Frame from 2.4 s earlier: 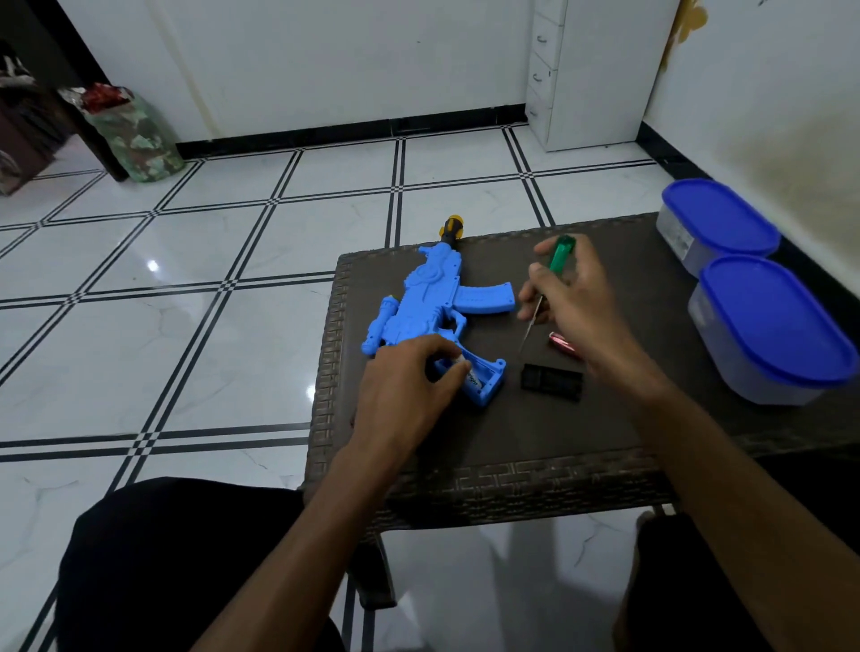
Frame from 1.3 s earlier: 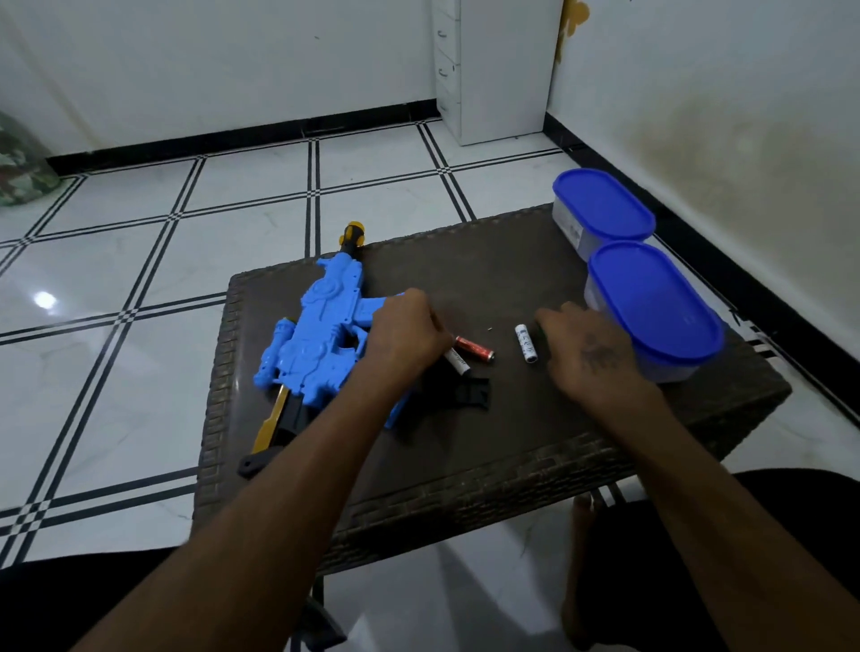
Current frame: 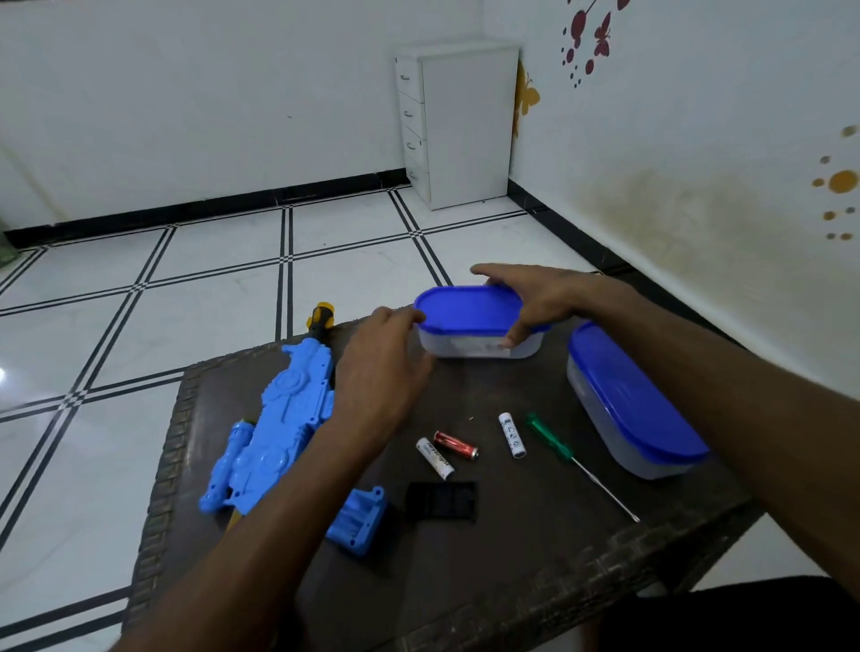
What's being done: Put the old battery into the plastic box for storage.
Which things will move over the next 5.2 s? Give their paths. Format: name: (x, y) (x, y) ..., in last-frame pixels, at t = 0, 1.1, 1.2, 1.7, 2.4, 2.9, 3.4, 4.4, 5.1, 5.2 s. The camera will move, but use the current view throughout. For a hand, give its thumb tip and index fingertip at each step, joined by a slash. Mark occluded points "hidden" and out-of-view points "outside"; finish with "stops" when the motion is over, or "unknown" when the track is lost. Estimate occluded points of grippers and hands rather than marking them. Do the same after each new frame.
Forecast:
white AA battery: (512, 434) (512, 434) (512, 434) (512, 434) (512, 434) (492, 427) (439, 431) (475, 339) (498, 351) (502, 353)
red AA battery: (456, 444) (456, 444) (456, 444) (456, 444) (456, 444) (456, 444) (449, 445) (479, 346) hidden hidden
small clear plastic box: (480, 339) (495, 367) (495, 366) (518, 347) (492, 354) stops
small blue oval lid: (477, 309) (499, 313) (497, 309) (509, 303) (399, 331) (321, 407) (318, 413) (317, 409) (337, 357) (339, 349)
left hand: (434, 349)/(423, 308) (531, 355)/(473, 336) (530, 354)/(473, 336) (535, 338)/(480, 343) (410, 356)/(366, 320) (338, 437)/(275, 382) (339, 441)/(269, 385) (340, 439)/(268, 380) (360, 384)/(284, 333) (363, 373)/(289, 324)
right hand: (507, 346)/(479, 270) (500, 300)/(530, 282) (496, 293)/(523, 276) (526, 282)/(543, 285) (499, 339)/(502, 336) (496, 419)/(485, 401) (440, 432)/(441, 437) (479, 344)/(473, 324) (448, 376)/(450, 377) (422, 435)/(437, 424)

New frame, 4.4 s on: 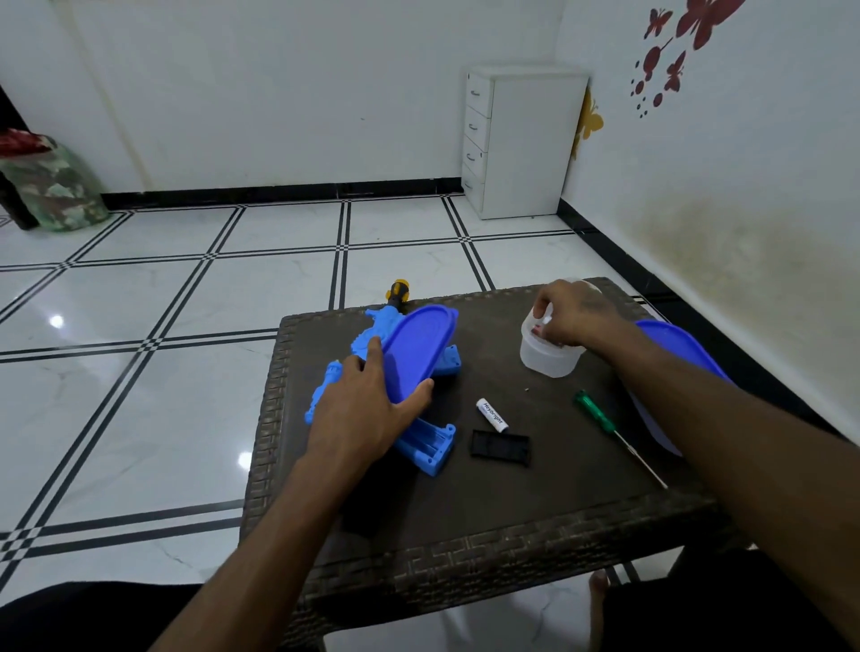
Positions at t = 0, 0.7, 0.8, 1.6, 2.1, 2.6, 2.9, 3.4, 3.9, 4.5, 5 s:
white AA battery: (492, 415) (492, 415) (492, 415) (567, 311) hidden hidden hidden hidden hidden hidden hidden
white AA battery: (544, 319) (572, 323) (577, 323) (577, 323) hidden hidden hidden hidden hidden hidden hidden
small clear plastic box: (552, 340) (552, 340) (552, 340) (552, 340) (586, 345) (578, 350) (574, 351) (572, 353) (570, 350) (568, 346) (558, 345)
small blue oval lid: (417, 351) (439, 311) (441, 305) (515, 310) (577, 300) (572, 306) (571, 308) (570, 307) (569, 307) (570, 313) (559, 311)
left hand: (430, 378)/(372, 327) (454, 335)/(392, 290) (458, 327)/(397, 283) (527, 331)/(472, 284) (602, 324)/(538, 284) (598, 336)/(542, 330) (602, 338)/(544, 328) (600, 338)/(551, 326) (598, 335)/(553, 325) (537, 336)/(535, 337) (534, 336)/(528, 338)
right hand: (541, 327)/(538, 311) (519, 345)/(518, 348) (491, 391)/(502, 386) (567, 319)/(577, 302) (599, 285)/(602, 289) (596, 284)/(588, 283) (590, 288)/(590, 292) (546, 280)/(557, 286) (551, 279)/(557, 286) (586, 316)/(603, 309) (574, 340)/(574, 333)

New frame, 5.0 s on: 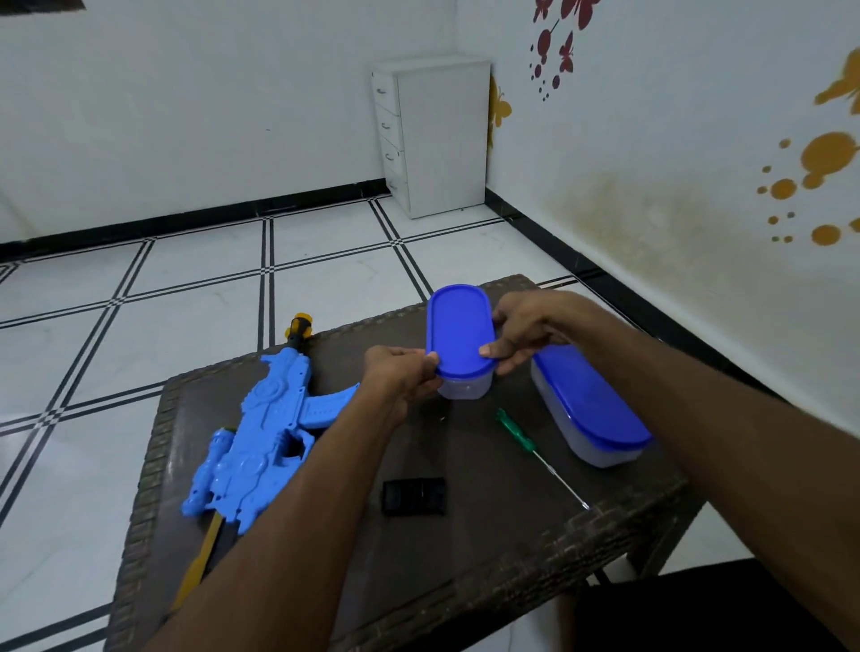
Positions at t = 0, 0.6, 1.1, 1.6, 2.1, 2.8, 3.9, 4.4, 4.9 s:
red AA battery: hidden (473, 366) (504, 345) stops
small clear plastic box: (464, 368) (470, 349) (496, 327) stops
small blue oval lid: (461, 329) (465, 311) (492, 293) stops
large clear plastic box: (580, 422) (580, 422) (580, 422) (586, 412) (576, 423) (595, 388) (576, 416) (579, 419) (591, 436)
large blue oval lid: (591, 395) (591, 395) (591, 395) (599, 390) (587, 405) (601, 364) (584, 390) (586, 393) (589, 385)
left hand: (440, 360)/(437, 362) (458, 339)/(446, 346) (483, 319)/(478, 328) (459, 389)/(467, 385) (482, 442)/(495, 430) (506, 390)/(520, 393) (557, 412)/(535, 413) (576, 407)/(555, 398) (652, 437)/(547, 374)
right hand: (483, 357)/(486, 346) (499, 323)/(498, 322) (525, 302)/(532, 308) (530, 390)/(566, 341) (542, 423)/(539, 344) (631, 354)/(672, 359) (567, 355)/(593, 346) (564, 367)/(585, 351) (567, 367)/(598, 354)

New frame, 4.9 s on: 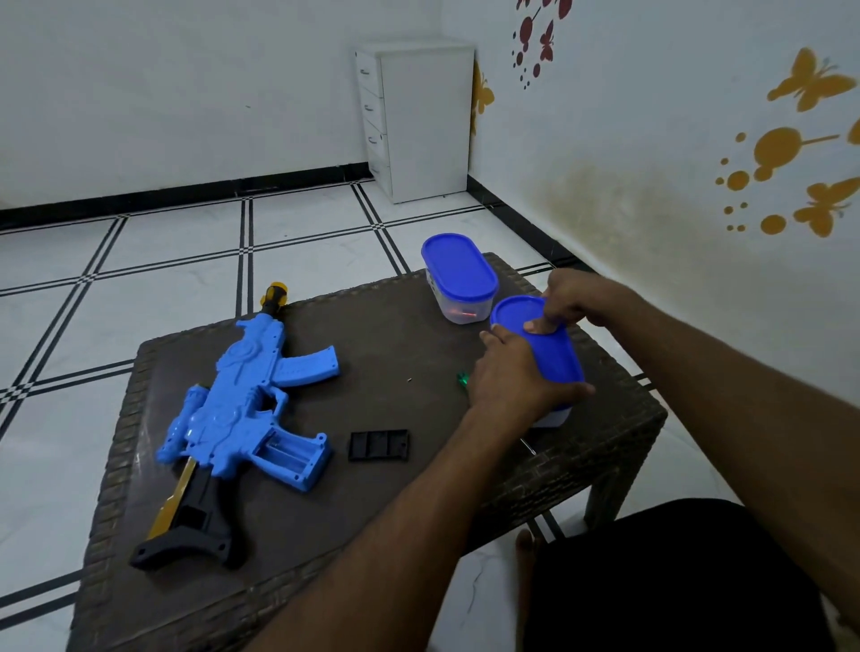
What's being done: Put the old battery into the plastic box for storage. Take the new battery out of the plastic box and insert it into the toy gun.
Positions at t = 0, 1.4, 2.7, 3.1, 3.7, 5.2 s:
large clear plastic box: (544, 397) (548, 381) (563, 342) (557, 354) (543, 362) (533, 372)
large blue oval lid: (539, 344) (537, 325) (493, 361) (539, 389) (542, 399) (534, 398)
white and gold AA battery: hidden hidden hidden (557, 368) (531, 378) (522, 324)
white and gold AA battery: hidden hidden hidden (578, 375) (559, 383) hidden
white and gold AA battery: hidden hidden hidden (565, 376) (533, 384) (533, 384)
left hand: (592, 390)/(505, 339) (591, 367)/(496, 317) (474, 371)/(478, 347) (508, 342)/(527, 367) (499, 340)/(522, 370) (434, 364)/(444, 355)
right hand: (525, 334)/(553, 322) (532, 312)/(552, 310) (597, 335)/(589, 341) (589, 340)/(587, 343) (564, 339)/(568, 311) (518, 327)/(518, 311)

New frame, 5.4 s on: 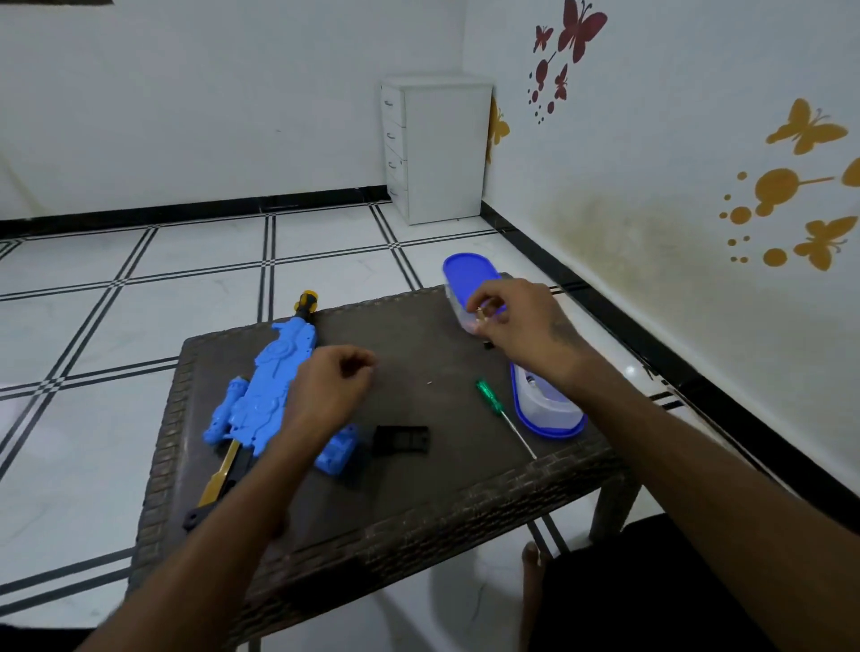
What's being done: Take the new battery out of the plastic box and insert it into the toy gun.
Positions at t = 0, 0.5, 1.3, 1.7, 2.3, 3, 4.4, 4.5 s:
white and gold AA battery: (480, 320) (330, 424) (328, 446) stops
white and gold AA battery: hidden hidden hidden hidden hidden (540, 352) (325, 433) (318, 433)
left hand: (367, 367)/(376, 356) (296, 417)/(298, 393) (307, 423)/(312, 400) (307, 427)/(310, 401) (477, 391)/(482, 359) (468, 387)/(475, 363) (286, 431)/(297, 398) (286, 432)/(298, 398)
right hand: (470, 323)/(469, 310) (336, 427)/(346, 415) (343, 459)/(340, 421) (358, 416)/(360, 400) (533, 387)/(532, 374) (533, 352)/(526, 337) (332, 446)/(328, 412) (328, 441)/(331, 413)

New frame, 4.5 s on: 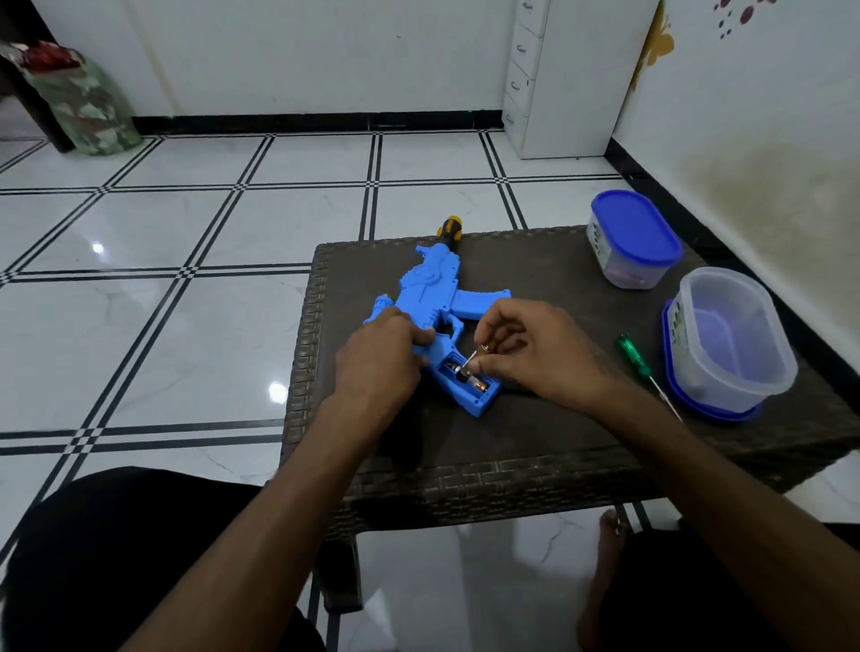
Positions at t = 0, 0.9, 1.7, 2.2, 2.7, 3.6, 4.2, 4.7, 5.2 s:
white and gold AA battery: (472, 359) (466, 380) (455, 369) (462, 384) stops
white and gold AA battery: hidden hidden hidden hidden hidden (579, 322) (457, 365) (466, 370) (474, 374)
left hand: (419, 352)/(431, 320) (420, 350)/(432, 318) (419, 353)/(434, 333) (420, 353)/(434, 325) (578, 343)/(583, 320) (464, 322)/(481, 307) (417, 365)/(426, 332) stops
right hand: (471, 370)/(479, 342) (480, 383)/(456, 369) (453, 375)/(449, 357) (483, 336)/(489, 322) (707, 354)/(694, 353) (587, 323)/(579, 299) (459, 374)/(456, 357) (460, 375)/(443, 381) (544, 360)/(520, 345)

